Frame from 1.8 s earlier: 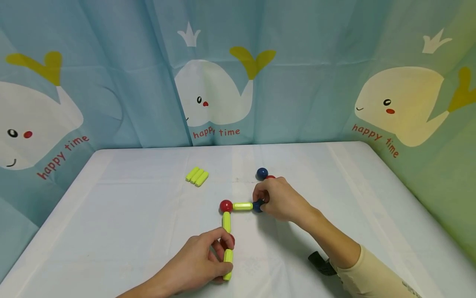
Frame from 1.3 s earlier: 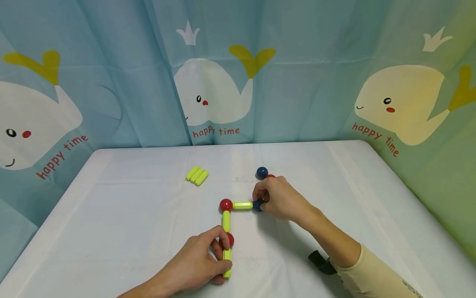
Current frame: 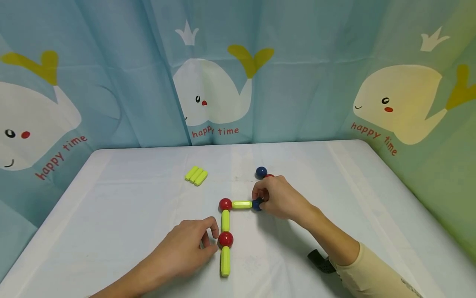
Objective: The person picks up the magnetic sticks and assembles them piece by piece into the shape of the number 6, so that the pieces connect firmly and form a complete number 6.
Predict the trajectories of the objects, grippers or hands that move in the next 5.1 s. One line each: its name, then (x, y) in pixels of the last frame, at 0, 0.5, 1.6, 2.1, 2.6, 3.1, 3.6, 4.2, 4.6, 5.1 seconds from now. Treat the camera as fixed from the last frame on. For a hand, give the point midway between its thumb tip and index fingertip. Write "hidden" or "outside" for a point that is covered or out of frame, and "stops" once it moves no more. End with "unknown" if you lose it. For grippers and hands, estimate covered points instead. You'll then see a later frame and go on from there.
yellow-green magnetic stick: (225, 262) (225, 262) (224, 256) (224, 248) (223, 245) (221, 238) stops
magnetic stick-and-ball assembly: (225, 220) (225, 220) (224, 217) (223, 212) (222, 210) stops
red magnetic ball: hidden hidden hidden (263, 188) (263, 189) (268, 194) (267, 200) (254, 221) (243, 241) (232, 264)
left hand: (226, 244) (230, 203) (235, 203) (235, 199) (233, 197) (233, 197) stops
right hand: (269, 204) (269, 203) (270, 198) (279, 185) (273, 190) (276, 194) (277, 201) (262, 223) (251, 244) (238, 267)

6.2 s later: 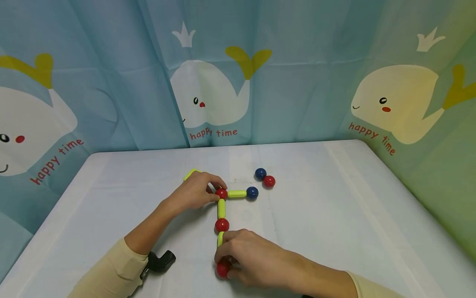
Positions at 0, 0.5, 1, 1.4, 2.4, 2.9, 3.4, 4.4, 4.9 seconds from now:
left hand: (232, 195) (233, 196) (233, 196) (233, 195) (232, 195) (233, 195) (233, 195) (209, 175) (213, 180)
right hand: (232, 272) (230, 272) (230, 270) (230, 269) (270, 191) (265, 194) stops

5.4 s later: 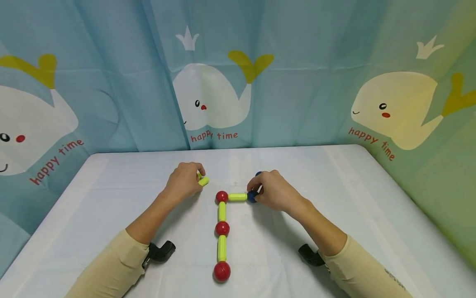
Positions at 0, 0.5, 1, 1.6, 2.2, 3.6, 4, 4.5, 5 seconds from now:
yellow-green magnetic stick: (203, 182) (205, 179) (212, 186) (231, 207) (242, 225) stops
left hand: (212, 182) (215, 177) (222, 187) (243, 208) (255, 226) (255, 228) (256, 229) (243, 199) (212, 177)

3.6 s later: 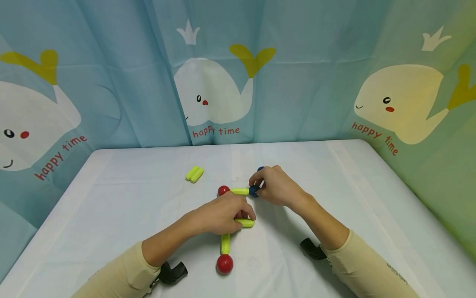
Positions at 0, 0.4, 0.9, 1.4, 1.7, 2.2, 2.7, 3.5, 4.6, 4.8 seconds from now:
yellow-green magnetic stick: (197, 175) (197, 175) (197, 175) (197, 175) (199, 172) (200, 173) (202, 176) (214, 190) (247, 248) (247, 257)
left hand: (257, 223) (258, 224) (245, 195) (214, 172) (210, 173) (208, 172) (211, 175) (226, 191) (260, 249) (262, 257)

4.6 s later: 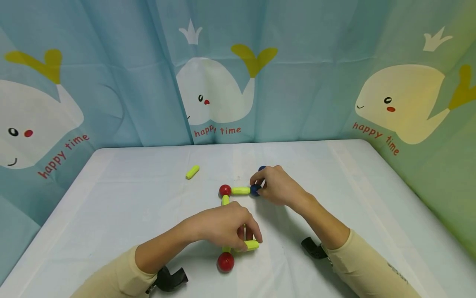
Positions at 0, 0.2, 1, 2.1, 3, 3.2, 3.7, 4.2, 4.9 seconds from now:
yellow-green magnetic stick: (248, 246) (249, 255) (248, 260) stops
left hand: (262, 247) (263, 255) (263, 262) (262, 247) (237, 192) stops
right hand: (266, 189) (266, 190) (265, 190) (266, 189) (266, 189) (266, 190) (266, 189) (273, 180) (282, 178)

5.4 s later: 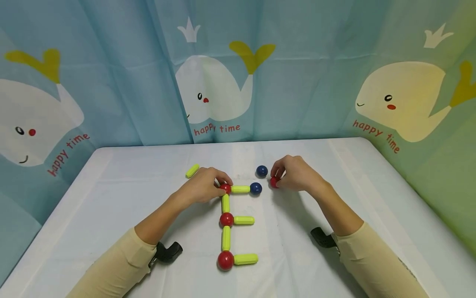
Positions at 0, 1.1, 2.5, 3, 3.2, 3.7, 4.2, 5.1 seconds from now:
red magnetic ball: (275, 182) (266, 212) (260, 217) stops
right hand: (285, 182) (276, 212) (267, 221) (266, 223) (263, 223) (261, 221) (261, 220) (261, 204)

